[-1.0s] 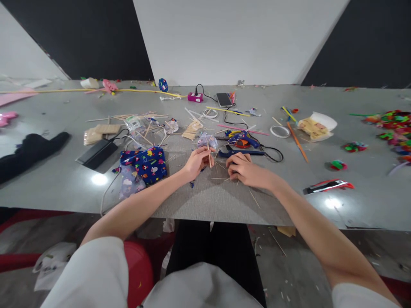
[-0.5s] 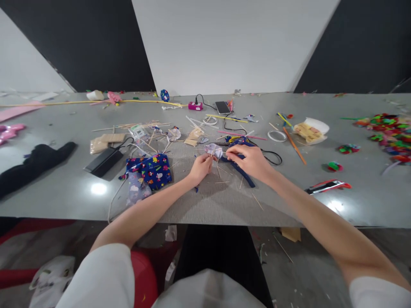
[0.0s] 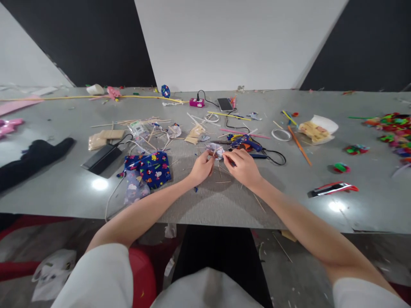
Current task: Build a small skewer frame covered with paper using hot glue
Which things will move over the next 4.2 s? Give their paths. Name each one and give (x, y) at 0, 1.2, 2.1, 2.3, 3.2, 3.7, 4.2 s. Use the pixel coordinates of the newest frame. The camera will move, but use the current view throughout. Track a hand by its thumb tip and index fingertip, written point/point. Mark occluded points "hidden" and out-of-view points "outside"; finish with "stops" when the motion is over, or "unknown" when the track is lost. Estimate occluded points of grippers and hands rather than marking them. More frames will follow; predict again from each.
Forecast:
small skewer frame with lilac patterned paper: (215, 152) (217, 154) (217, 153) (217, 153) (215, 151) (207, 146) (214, 156)
left hand: (215, 157)/(217, 158) (216, 159)/(221, 160) (216, 160)/(221, 160) (216, 160)/(222, 160) (214, 157)/(217, 158) (210, 153)/(209, 152) (213, 154)/(214, 157)

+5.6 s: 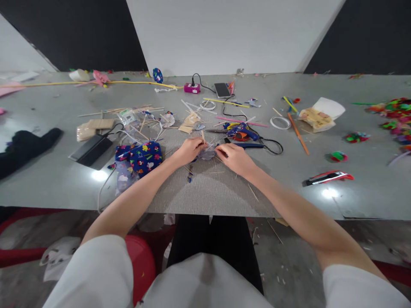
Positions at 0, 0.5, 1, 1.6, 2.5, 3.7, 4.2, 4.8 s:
blue hot glue gun: (241, 131) (241, 131) (241, 131) (241, 131) (240, 129) (233, 126) (221, 133) (219, 134)
left hand: (207, 145)/(205, 150) (206, 146)/(205, 151) (206, 146)/(205, 150) (204, 145)/(203, 149) (202, 137)/(200, 142) stops
right hand: (217, 152)/(214, 153) (216, 153)/(214, 153) (215, 152)/(214, 153) (212, 160)/(216, 160) (243, 134)/(249, 129) (231, 137)/(238, 128) (227, 142)/(228, 134) (225, 143)/(226, 134)

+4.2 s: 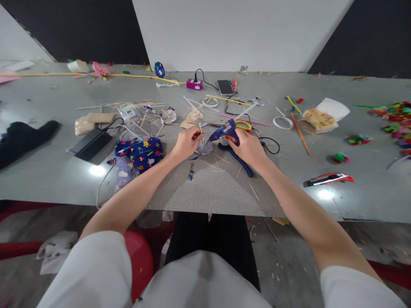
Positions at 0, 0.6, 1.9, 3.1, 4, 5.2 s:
blue hot glue gun: (224, 131) (222, 132) (233, 127) (237, 130) stops
short thin wooden skewer: (220, 158) (220, 158) (220, 158) (217, 158) (214, 148) (212, 150)
right hand: (229, 140)/(231, 132) (228, 141)/(229, 132) (234, 136)/(237, 130) (218, 160)/(218, 162) (216, 150)/(213, 152) (215, 153)/(213, 155)

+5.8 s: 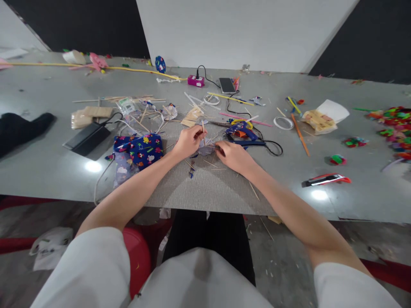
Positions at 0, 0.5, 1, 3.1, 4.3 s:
blue hot glue gun: (241, 128) (241, 128) (238, 128) hidden (230, 131)
right hand: (217, 151)/(213, 147) (237, 133)/(235, 129) (246, 132)/(246, 130) unknown

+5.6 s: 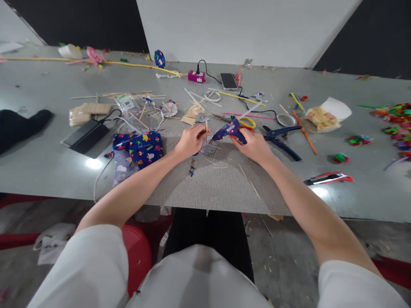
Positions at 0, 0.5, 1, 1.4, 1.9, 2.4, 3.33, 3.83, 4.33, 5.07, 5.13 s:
blue hot glue gun: (229, 130) (229, 131) (230, 131) (232, 131) (234, 131) (235, 130) (239, 128) (249, 121) (261, 112) (239, 127) (240, 127)
right hand: (233, 139)/(234, 132) (233, 139)/(233, 133) (234, 139)/(234, 133) (235, 140)/(236, 134) (237, 139)/(237, 134) (239, 139)/(241, 135) (240, 138)/(243, 131) (245, 133)/(251, 129) (257, 123)/(255, 121) (242, 135)/(242, 129) (235, 140)/(234, 138)

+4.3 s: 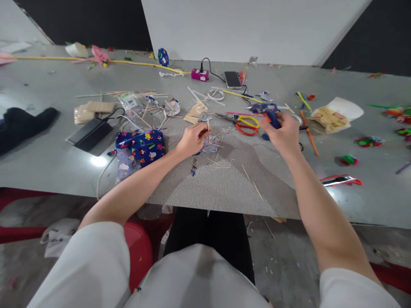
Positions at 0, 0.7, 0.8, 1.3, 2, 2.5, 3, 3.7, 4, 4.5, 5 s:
blue hot glue gun: (266, 111) (243, 126) stops
right hand: (261, 123)/(260, 121) (246, 135)/(246, 129) (238, 140)/(237, 138) (224, 151)/(225, 153) (226, 147)/(225, 147) (226, 146)/(225, 147) (227, 145)/(225, 148) (229, 145)/(227, 146) (229, 145)/(227, 147) (227, 145)/(226, 145) (225, 144)/(224, 143)

